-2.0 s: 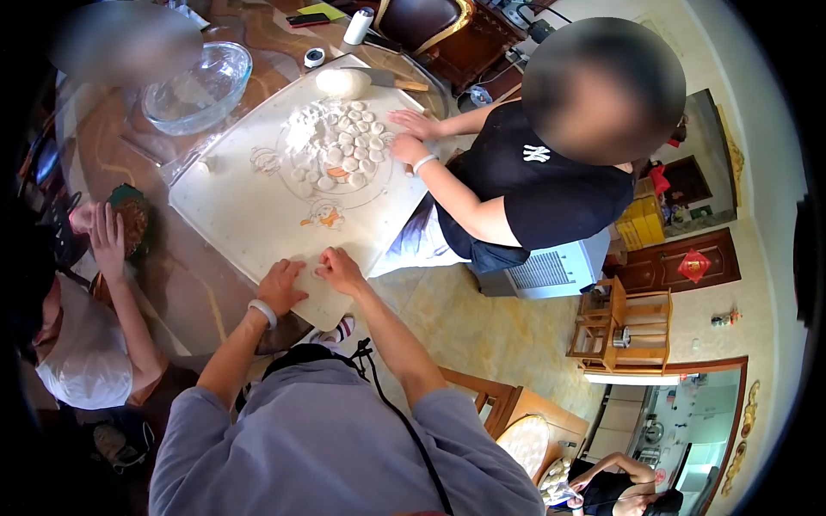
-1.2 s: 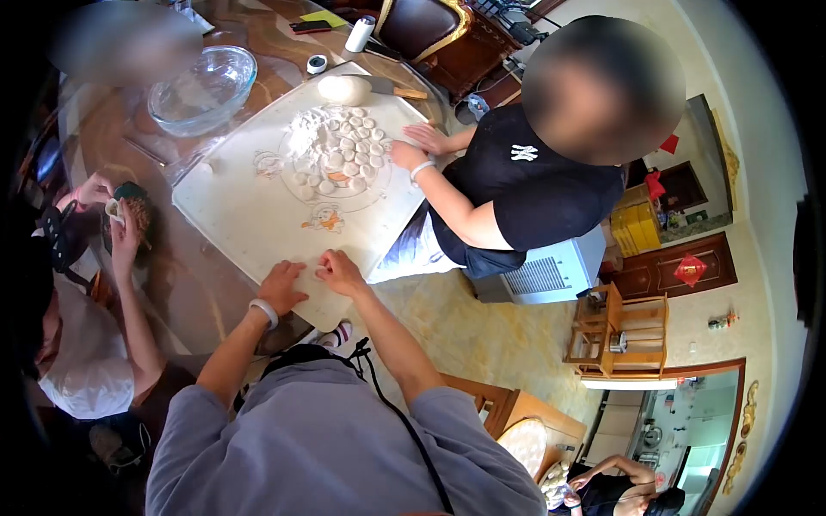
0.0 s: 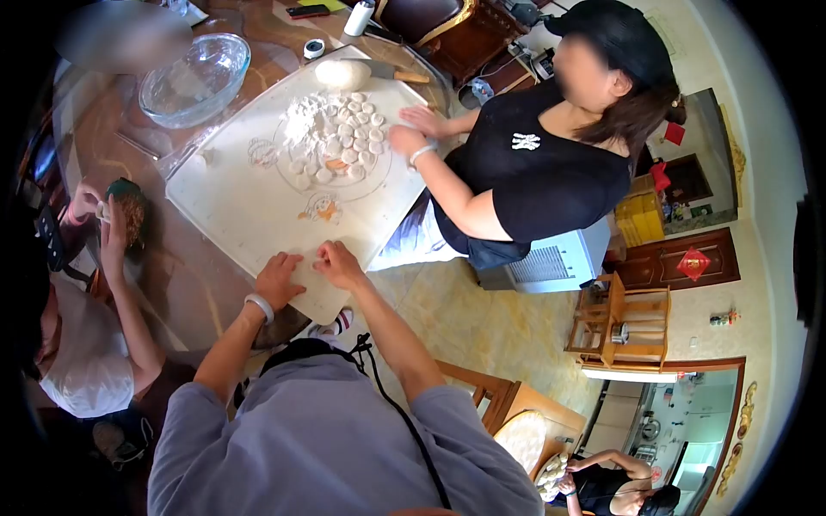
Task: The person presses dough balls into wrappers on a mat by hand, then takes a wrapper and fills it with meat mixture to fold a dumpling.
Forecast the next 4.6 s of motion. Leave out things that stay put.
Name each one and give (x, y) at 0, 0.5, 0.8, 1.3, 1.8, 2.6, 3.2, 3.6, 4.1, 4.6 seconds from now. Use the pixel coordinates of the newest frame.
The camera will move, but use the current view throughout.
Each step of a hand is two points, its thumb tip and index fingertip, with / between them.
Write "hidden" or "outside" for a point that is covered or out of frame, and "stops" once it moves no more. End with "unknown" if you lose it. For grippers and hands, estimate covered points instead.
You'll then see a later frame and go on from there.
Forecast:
small white dough piece: (318, 261) (318, 261) (318, 261) (317, 261) (318, 260) (318, 262) (319, 263) (314, 264) (312, 264) (312, 219)
left hand: (301, 291)/(300, 261) (301, 289)/(301, 258) (302, 290)/(301, 260) (301, 290)/(300, 260) (302, 290)/(300, 259) (300, 289)/(300, 258) (306, 271)/(302, 257) (312, 275)/(306, 260) (308, 274)/(304, 260) (278, 275)/(274, 262)
right hand: (315, 265)/(322, 253) (316, 263)/(322, 252) (316, 265)/(322, 254) (316, 265)/(322, 254) (316, 266)/(322, 254) (316, 266)/(318, 259) (319, 256)/(326, 254) (318, 261)/(322, 256) (315, 263)/(319, 256) (316, 217)/(318, 208)

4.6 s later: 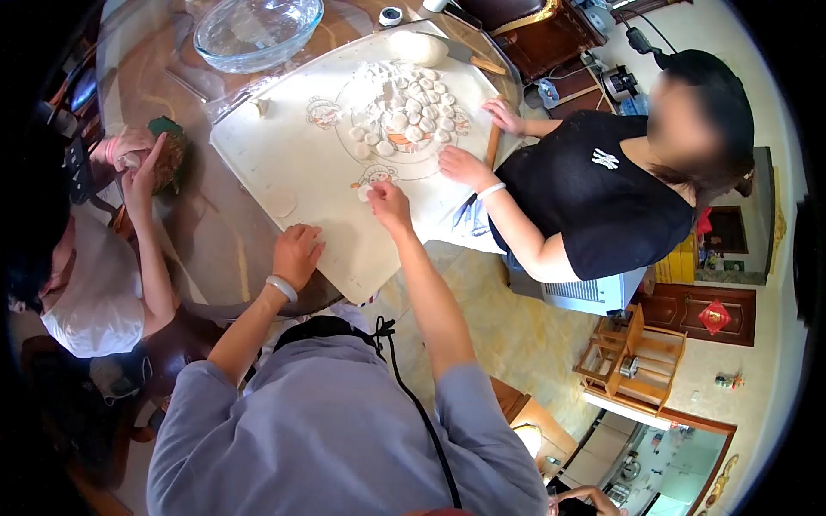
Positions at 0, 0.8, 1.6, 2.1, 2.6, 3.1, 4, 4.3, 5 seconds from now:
small white dough piece: (365, 192) (366, 198) (360, 223) (358, 224) (366, 231) (335, 150) stops
small white dough piece: (385, 148) (385, 148) (385, 148) (385, 148) (385, 148) (385, 148) (380, 170) (355, 226) (360, 172)
left hand: (319, 245)/(318, 232) (361, 205)/(360, 193) (354, 232)/(355, 217) (354, 232)/(350, 222) (343, 254)/(339, 235) (342, 252)/(337, 234) (342, 252)/(339, 234) (343, 249)/(339, 234) (339, 241)/(338, 235)
right hand: (371, 192)/(373, 182) (374, 199)/(374, 188) (366, 223)/(371, 218) (363, 224)/(366, 217) (369, 223)/(371, 221) (355, 176)/(356, 172) (380, 168)/(385, 160) (355, 222)/(357, 218) (410, 144)/(414, 132)

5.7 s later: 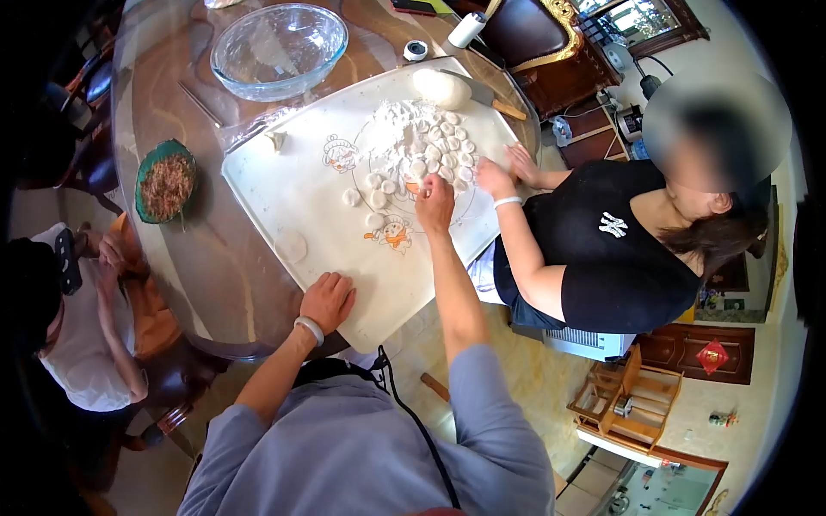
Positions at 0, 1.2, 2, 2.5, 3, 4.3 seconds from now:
small white dough piece: (421, 188) (369, 269) (368, 268) (355, 274) (352, 274) (362, 269)
left hand: (351, 292)/(348, 287) (363, 281)/(356, 273) (363, 282)/(364, 269) (347, 289)/(351, 267) (346, 288)/(347, 267) (357, 281)/(361, 265)
right hand: (425, 188)/(428, 183) (370, 267)/(381, 265) (376, 273)/(378, 267) (365, 278)/(363, 265) (362, 275)/(359, 267) (368, 283)/(375, 269)

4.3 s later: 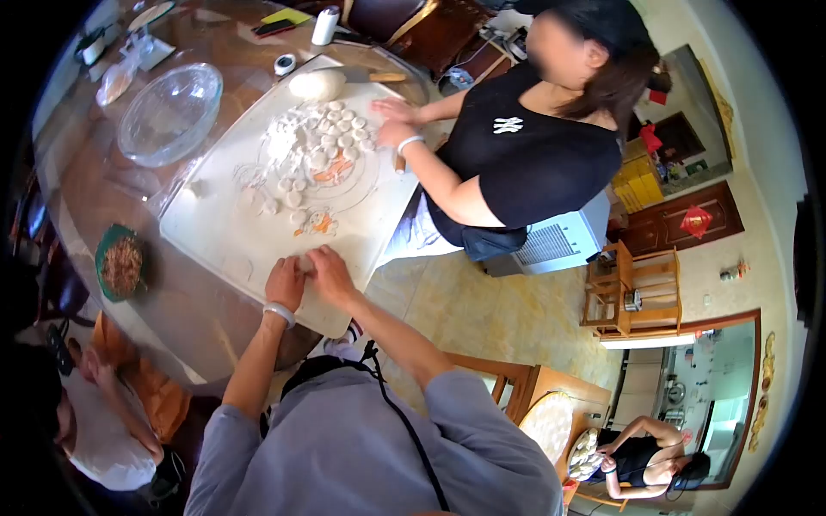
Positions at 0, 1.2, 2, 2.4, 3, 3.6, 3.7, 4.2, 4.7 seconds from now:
small white dough piece: (305, 263) (290, 234) (290, 215) stops
small white dough piece: hidden hidden hidden (319, 165) (331, 176) (311, 267) (311, 266) (309, 266) (299, 276)
left hand: (302, 274)/(299, 259) (289, 280)/(285, 267) (291, 277)/(286, 265) (291, 279)/(287, 267) (291, 278)/(287, 266) (306, 283)/(296, 265) (308, 278)/(302, 262) (308, 275)/(301, 264) (290, 293)/(286, 281)
right hand: (312, 271)/(311, 256) (294, 236)/(293, 217) (320, 163)/(321, 153) (319, 166)/(328, 161) (334, 173)/(338, 168) (323, 273)/(314, 259) (320, 271)/(313, 256) (317, 274)/(311, 257) (308, 280)/(298, 270)

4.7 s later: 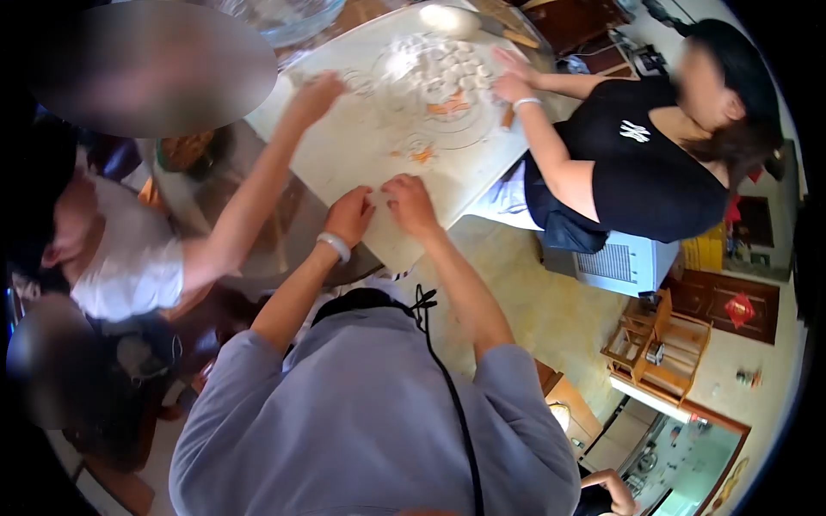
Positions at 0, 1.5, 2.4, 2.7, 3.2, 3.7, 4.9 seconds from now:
small white dough piece: (382, 196) hidden hidden hidden (409, 142) stops
flat round dumpling wrapper: hidden hidden hidden hidden hidden (445, 132) (377, 185)
left hand: (369, 209)/(368, 196) (381, 215)/(387, 187) (354, 207)/(329, 174) (363, 216)/(341, 181) (367, 234)/(348, 198) (366, 230)/(348, 198) (358, 181)/(360, 175)
right hand: (391, 203)/(386, 189) (394, 189)/(392, 180) (371, 124)/(373, 104) (373, 141)/(374, 122) (432, 130)/(440, 119) (435, 131)/(443, 126) (381, 173)/(380, 170)

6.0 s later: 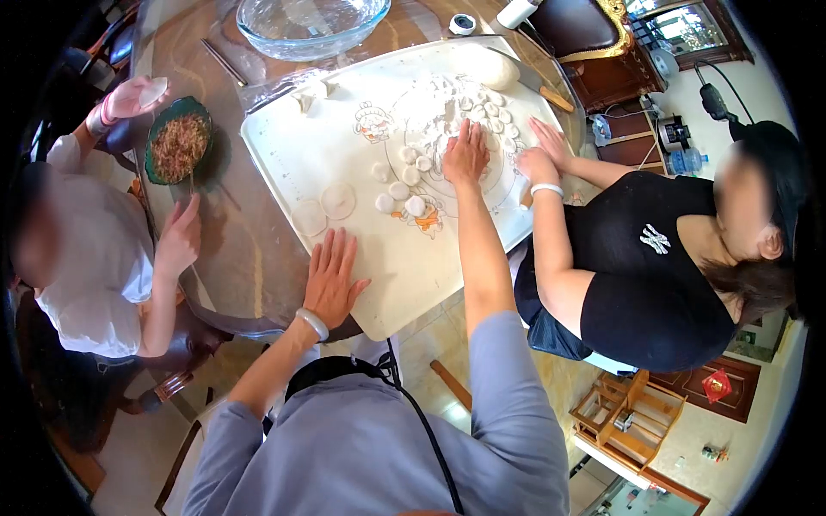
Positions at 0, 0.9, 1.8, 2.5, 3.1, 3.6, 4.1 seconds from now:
small white dough piece: hidden (466, 151) (437, 189) (409, 227) (384, 260) stops
left hand: (366, 279)/(354, 237) (373, 303)/(360, 262) (370, 303)/(356, 263) (367, 296)/(362, 265) (378, 273)/(380, 242) stops
right hand: (452, 139)/(468, 121) (463, 155)/(474, 146) (437, 189)/(445, 180) (381, 265)/(399, 258) (395, 264)/(398, 249) (393, 271)/(396, 254) (393, 272)/(395, 255)

